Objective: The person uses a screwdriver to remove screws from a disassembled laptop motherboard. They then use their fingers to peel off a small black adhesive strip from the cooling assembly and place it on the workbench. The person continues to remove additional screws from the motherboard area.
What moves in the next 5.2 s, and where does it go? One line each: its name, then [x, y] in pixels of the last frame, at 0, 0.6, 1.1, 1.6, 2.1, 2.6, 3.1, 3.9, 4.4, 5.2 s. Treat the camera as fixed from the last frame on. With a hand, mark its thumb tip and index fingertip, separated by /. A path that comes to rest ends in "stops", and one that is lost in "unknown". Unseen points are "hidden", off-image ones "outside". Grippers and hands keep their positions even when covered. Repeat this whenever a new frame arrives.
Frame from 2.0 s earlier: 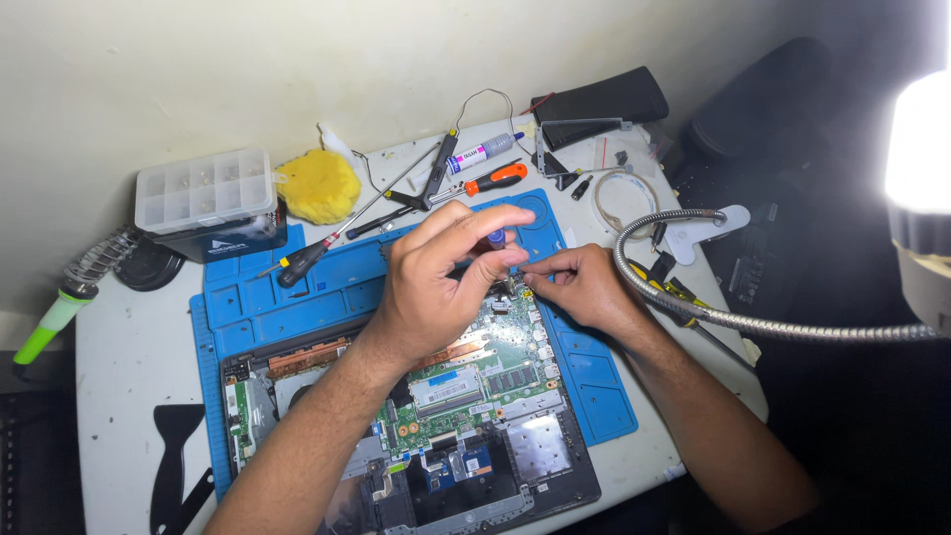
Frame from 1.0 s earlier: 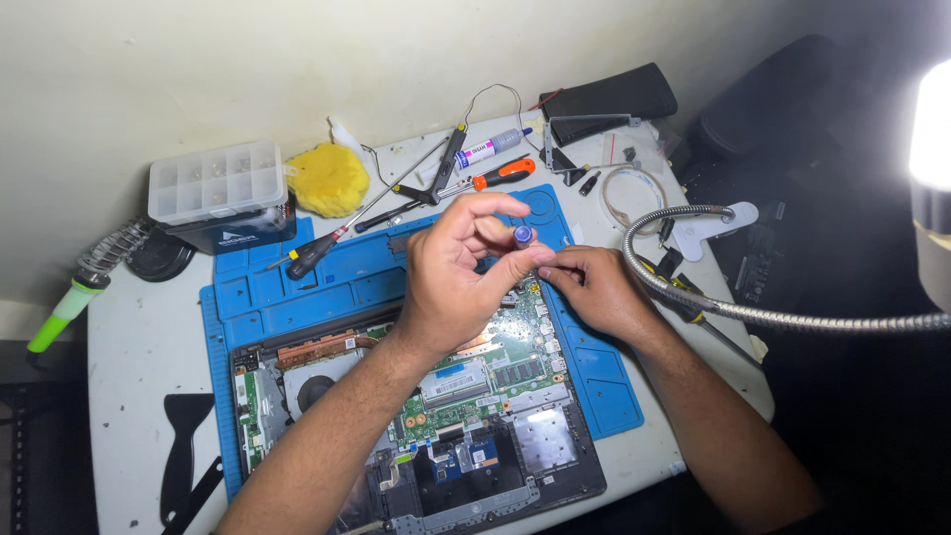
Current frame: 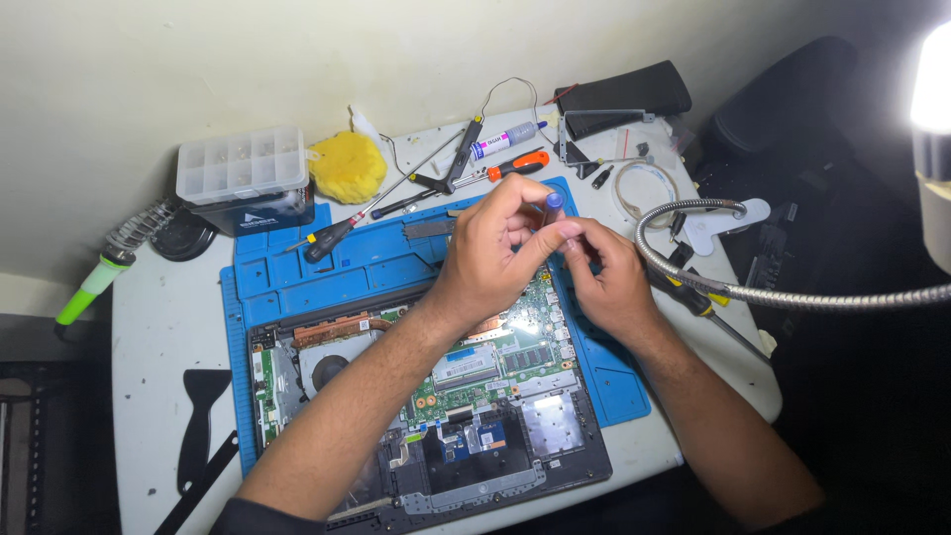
left hand: [561, 221]/[555, 203] [551, 215]/[565, 214] [563, 230]/[569, 231] [553, 228]/[568, 224] [575, 249]/[554, 196] [559, 231]/[554, 223] [558, 230]/[561, 221] [567, 233]/[554, 212] [575, 228]/[582, 215] [580, 208]/[533, 240]
right hand: [568, 238]/[554, 233] [581, 210]/[564, 171] [556, 205]/[556, 184] [557, 203]/[557, 187] [553, 203]/[553, 193] [552, 206]/[553, 196] [561, 197]/[560, 185] [558, 205]/[559, 187] [591, 276]/[627, 229] [631, 345]/[642, 339]

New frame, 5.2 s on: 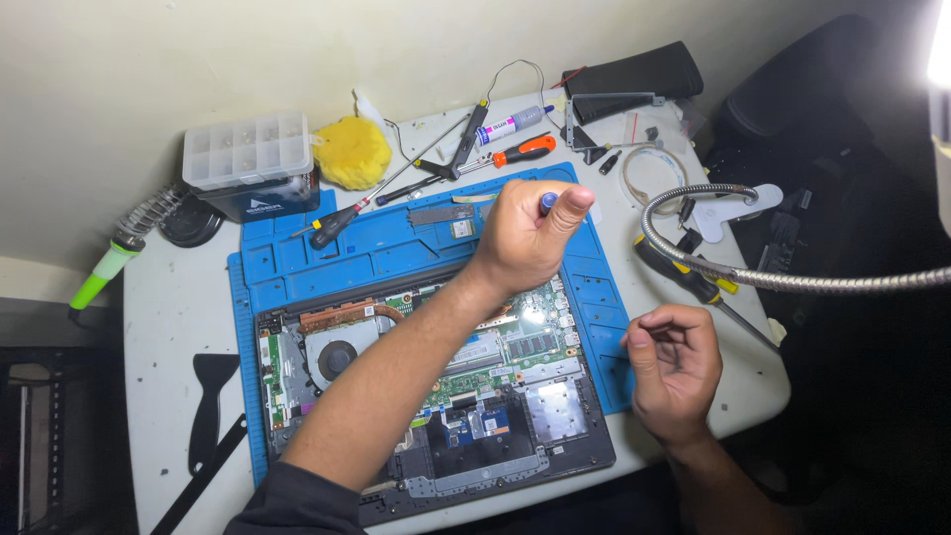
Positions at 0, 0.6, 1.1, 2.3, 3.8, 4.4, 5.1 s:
blue-capped precision screwdriver: [547, 213] [549, 213] [559, 223] [569, 218] [149, 313] [52, 376] [86, 369]
left hand: [586, 190]/[538, 224] [569, 206]/[576, 207] [574, 230]/[570, 197] [561, 220]/[577, 219] [28, 278]/[95, 331] outside outside/[18, 419]
right hand: [637, 331]/[648, 326] [626, 333]/[633, 329] [571, 203]/[569, 196] [562, 210]/[572, 195] [515, 321]/[516, 313] [254, 265]/[256, 261] [282, 309]/[283, 311]

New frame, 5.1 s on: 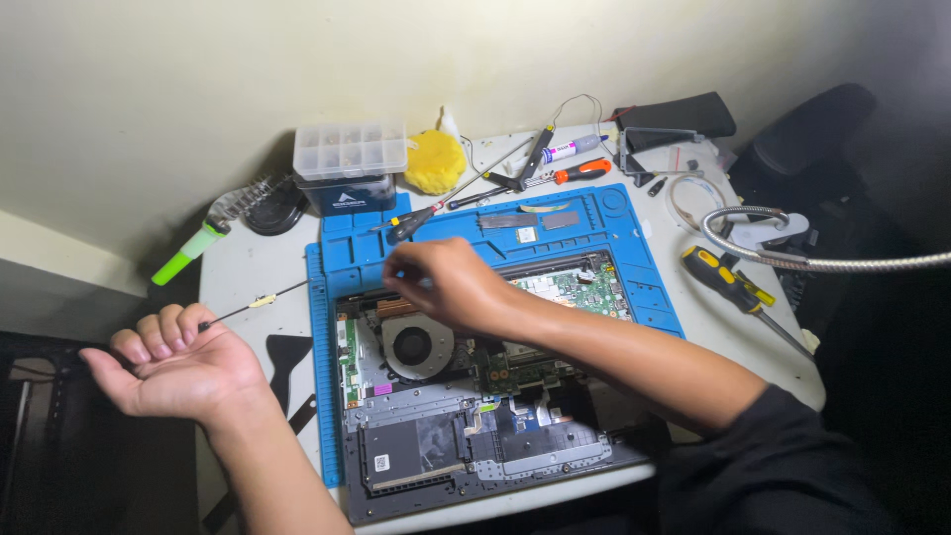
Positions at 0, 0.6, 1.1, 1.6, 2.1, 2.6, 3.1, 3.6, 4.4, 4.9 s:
blue-capped precision screwdriver: [205, 325] [509, 301] [548, 299] [638, 205] [640, 188] [652, 185] [654, 182] [660, 179] [665, 192] [657, 189]
left hand: [87, 355]/[146, 363] [445, 291]/[452, 320] [509, 284]/[500, 313] [658, 172]/[649, 206] [661, 171]/[646, 197] [672, 169]/[659, 194] [652, 190]/[672, 173] [658, 206]/[648, 170] [642, 209]/[661, 198] [646, 205]/[650, 204]
right hand: [391, 281]/[392, 284] [596, 337]/[613, 313] [612, 329]/[646, 317] [615, 253]/[642, 230] [608, 262]/[622, 235] [621, 260]/[626, 234] [679, 230]/[701, 192] [648, 183]/[719, 140] [657, 191]/[724, 142] [664, 192]/[718, 151]

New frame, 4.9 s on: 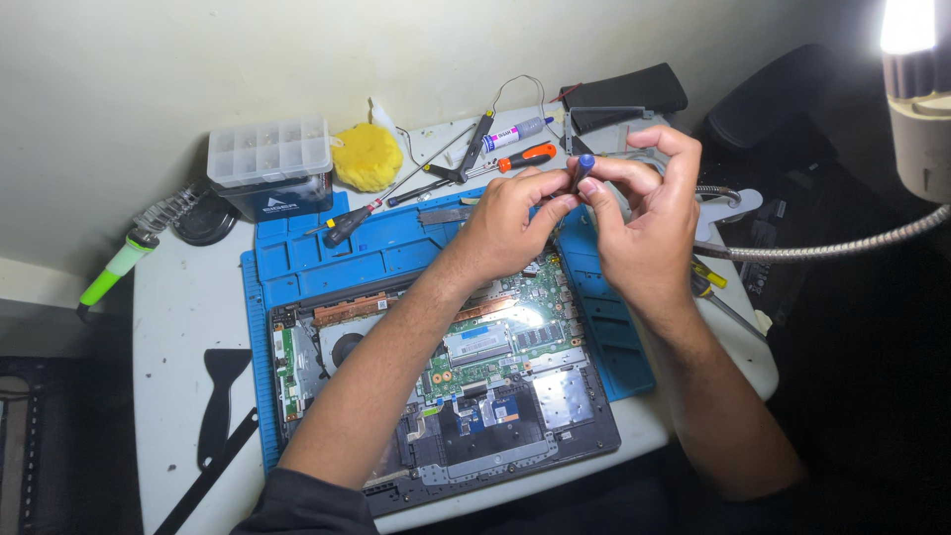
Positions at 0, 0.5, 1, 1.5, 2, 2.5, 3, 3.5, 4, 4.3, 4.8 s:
blue-capped precision screwdriver: [580, 177] [586, 178] [580, 183] [587, 185] [586, 182] [239, 216] [178, 381] [202, 352] [223, 335] stops
left hand: [572, 194]/[579, 192] [581, 192]/[588, 195] [587, 194]/[579, 199] [588, 197]/[580, 210] [591, 195]/[580, 211] [210, 207]/[180, 204] [170, 431]/[155, 443] [201, 369]/[192, 383] [225, 366]/[212, 376] [224, 363]/[210, 374] [312, 305]/[301, 291]
right hand: [584, 180]/[632, 134] [592, 177]/[627, 152] [587, 177]/[567, 163] [594, 177]/[585, 162] [591, 176]/[587, 156] [590, 300]/[587, 275] [612, 318]/[620, 311] [618, 313]/[619, 308] [604, 324]/[607, 321] stops

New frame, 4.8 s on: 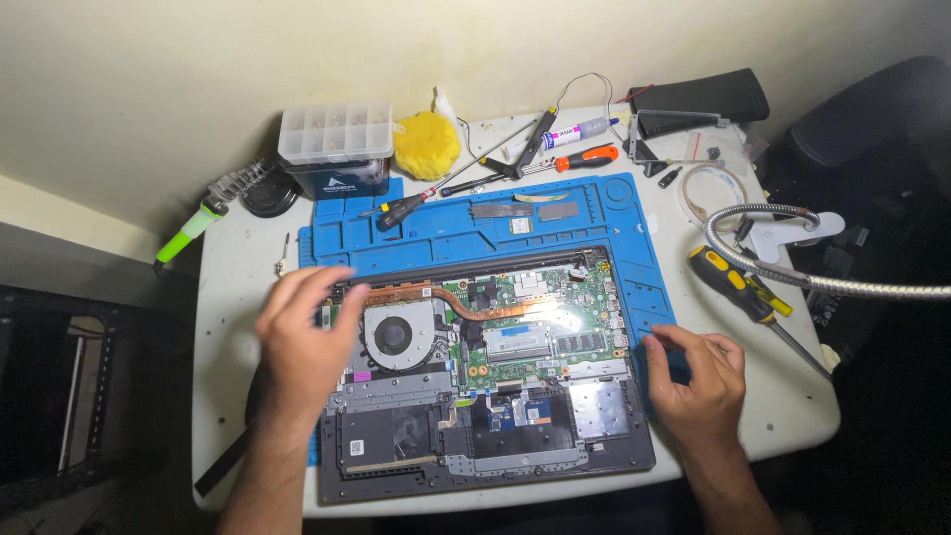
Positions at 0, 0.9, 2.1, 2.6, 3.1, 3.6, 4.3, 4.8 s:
small white-labelled wireless card: [520, 226] [519, 225] [350, 367] [364, 394] [367, 401] [326, 377] [336, 365] [334, 363]
left hand: [362, 287]/[352, 272] [522, 232]/[520, 221] [346, 376]/[346, 361] [361, 399]/[362, 391] [361, 407]/[362, 401] [322, 382]/[319, 369] [326, 363]/[322, 348] [440, 340]/[449, 328]
right hand: [651, 335]/[656, 334] [653, 335]/[655, 339] [531, 356]/[523, 335] [448, 360]/[446, 333] [458, 345]/[449, 333] [450, 333]/[445, 324] [453, 380]/[444, 352] [440, 446]/[441, 371]

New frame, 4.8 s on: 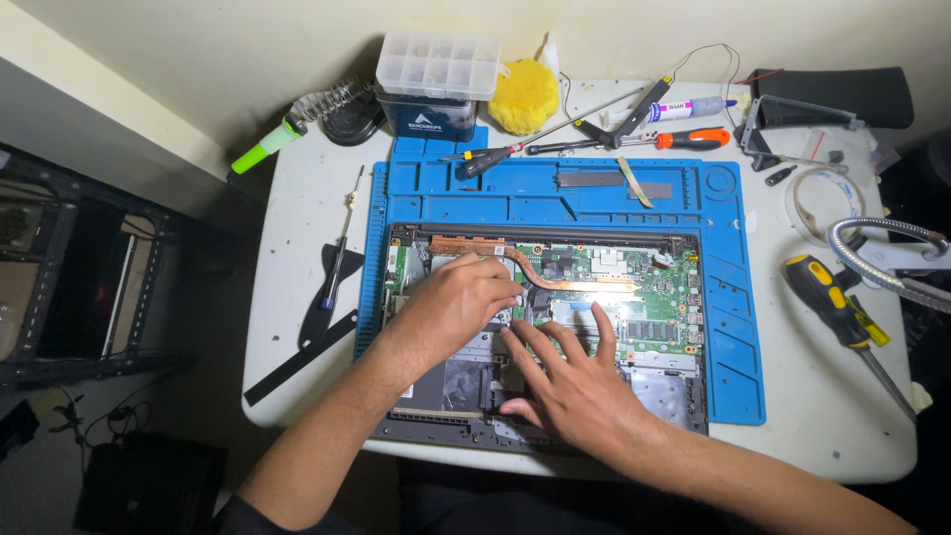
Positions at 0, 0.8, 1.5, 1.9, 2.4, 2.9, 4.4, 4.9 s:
left hand: [509, 302]/[519, 293] [512, 302]/[514, 295] [509, 298]/[513, 292] [509, 301]/[511, 297] [511, 300]/[515, 295] [512, 297]/[516, 296] [515, 313]/[511, 315] [511, 317]/[513, 309]
right hand: [497, 407]/[510, 334] [497, 403]/[510, 334] [496, 408]/[512, 334] [497, 409]/[512, 334] [505, 403]/[515, 331] [538, 379]/[540, 309] [522, 294]/[522, 292] [526, 296]/[524, 295]

